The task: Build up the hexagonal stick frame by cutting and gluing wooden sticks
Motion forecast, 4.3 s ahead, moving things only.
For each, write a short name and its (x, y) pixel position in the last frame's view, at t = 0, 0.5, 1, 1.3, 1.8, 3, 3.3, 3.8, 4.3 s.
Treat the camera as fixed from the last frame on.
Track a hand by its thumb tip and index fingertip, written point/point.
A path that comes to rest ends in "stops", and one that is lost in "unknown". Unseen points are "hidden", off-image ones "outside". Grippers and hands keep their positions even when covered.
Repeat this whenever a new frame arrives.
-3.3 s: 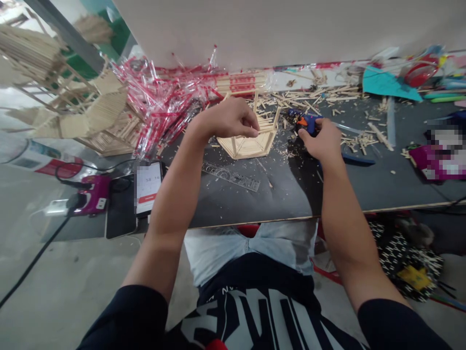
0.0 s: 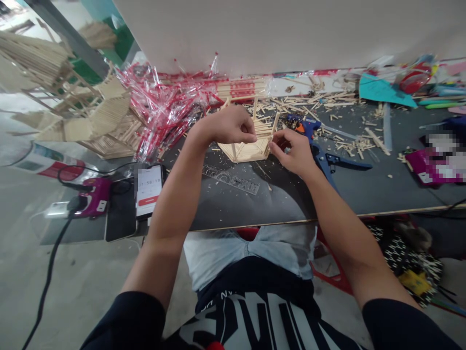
short wooden stick: (263, 137) (262, 136) (258, 135) (253, 138) stops
left hand: (254, 141)/(251, 143) (255, 141)/(251, 144) (239, 134)/(239, 136) (229, 147)/(229, 140) (233, 144)/(234, 144) (222, 135)/(224, 138) (197, 126)/(203, 133) (204, 126)/(210, 128) (204, 126)/(208, 133)
right hand: (268, 145)/(269, 142) (272, 138)/(267, 138) (276, 133)/(278, 137) (281, 131)/(277, 135) (281, 134)/(275, 134) (285, 130)/(279, 130) (283, 130)/(283, 134) stops

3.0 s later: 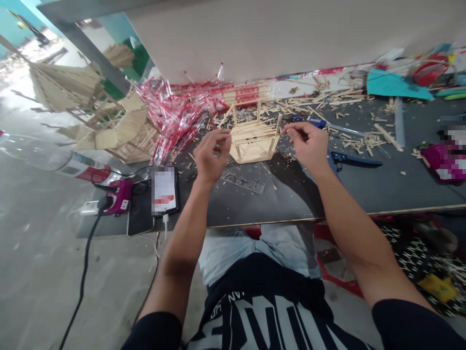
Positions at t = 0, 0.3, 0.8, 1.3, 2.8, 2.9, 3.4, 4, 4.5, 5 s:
left hand: (228, 138)/(230, 140) (205, 131)/(211, 137) (212, 131)/(217, 132) (211, 131)/(215, 136) (237, 155)/(234, 156) (234, 153)/(231, 154) (223, 144)/(226, 145) (217, 156)/(217, 148) (224, 151)/(229, 151) (237, 160)/(238, 161)
right hand: (288, 131)/(282, 131) (287, 131)/(287, 134) (289, 133)/(285, 133) (287, 131)/(286, 135) (274, 131)/(275, 126) (274, 132)/(275, 128) (270, 141)/(275, 142) (263, 148)/(267, 148) (273, 148)/(271, 143) (282, 143)/(280, 145)

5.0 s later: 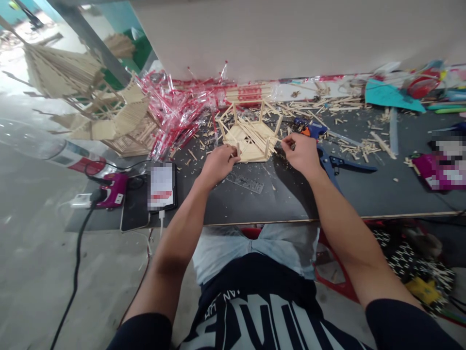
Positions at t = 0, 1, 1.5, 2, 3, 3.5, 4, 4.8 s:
long wooden stick: (268, 142) (264, 135) (270, 139) (272, 146) (276, 141) (278, 139) stops
left hand: (236, 159)/(237, 160) (230, 135)/(226, 138) (232, 136)/(228, 145) (238, 138)/(233, 148) (241, 144)/(245, 140) stops
right hand: (282, 145)/(280, 146) (293, 132)/(290, 134) unknown

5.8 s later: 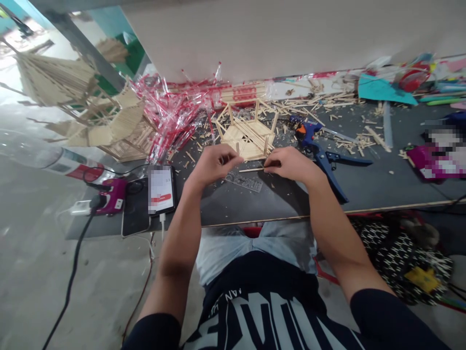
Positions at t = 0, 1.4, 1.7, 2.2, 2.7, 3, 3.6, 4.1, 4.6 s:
clear plastic stencil ruler: (239, 181) (270, 144) (270, 142) (270, 145) (267, 143) stops
left hand: (240, 162)/(236, 166) (251, 141)/(246, 142) (254, 143)/(246, 145) (251, 134)/(244, 135) (253, 143)/(243, 146) stops
right hand: (265, 170)/(265, 171) (289, 136)/(295, 134) (287, 129)/(295, 131) (287, 126)/(295, 132) (287, 126)/(295, 132) (287, 127)/(294, 132) (288, 121)/(295, 129) stops

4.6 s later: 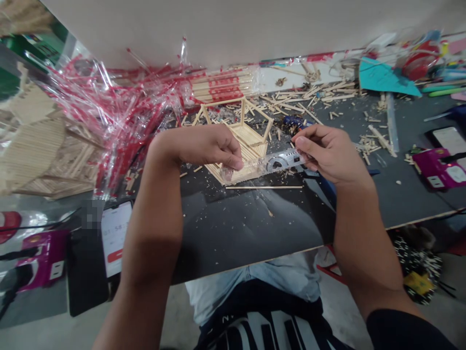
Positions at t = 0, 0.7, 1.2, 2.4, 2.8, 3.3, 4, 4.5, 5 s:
long wooden stick: (264, 188) (264, 188) (264, 188) (255, 200) (255, 200) (252, 199) (253, 200) (248, 198) (245, 197)
clear plastic stencil ruler: (265, 165) (265, 165) (277, 158) (247, 216) (248, 214) (247, 212) (246, 212) (244, 209) (241, 208)
left hand: (244, 172)/(229, 176) (244, 171)/(229, 176) (250, 152)/(238, 161) (232, 206)/(232, 199) (231, 203)/(231, 201) (228, 203)/(228, 201) stops
right hand: (290, 140)/(296, 143) (290, 140)/(295, 144) (307, 139)/(311, 143) (265, 206)/(260, 205) (264, 206)/(258, 206) (261, 204)/(255, 203) (260, 203)/(253, 203) (253, 202)/(245, 203) (250, 202)/(244, 201)

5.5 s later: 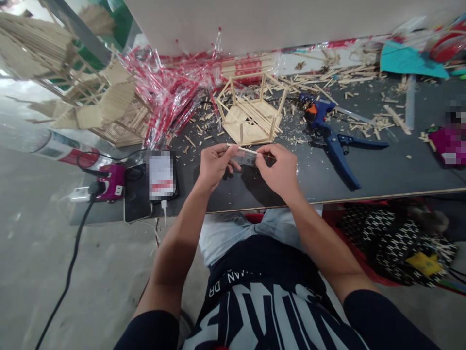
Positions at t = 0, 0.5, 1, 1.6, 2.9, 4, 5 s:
long wooden stick: (256, 153) (257, 153) (285, 152) (298, 146) (291, 141) (287, 137) (291, 137)
clear plastic stencil ruler: (251, 158) (252, 159) (282, 153) (294, 118) (287, 117) stops
left hand: (242, 145)/(239, 155) (243, 145)/(240, 154) (242, 140)/(245, 146) (258, 119)/(256, 137) (256, 117)/(257, 137) (251, 119)/(257, 134) (251, 121)/(255, 131)
right hand: (260, 155)/(256, 157) (262, 154)/(257, 156) (296, 156)/(296, 154) (284, 116)/(285, 132) (279, 116)/(284, 133) stops

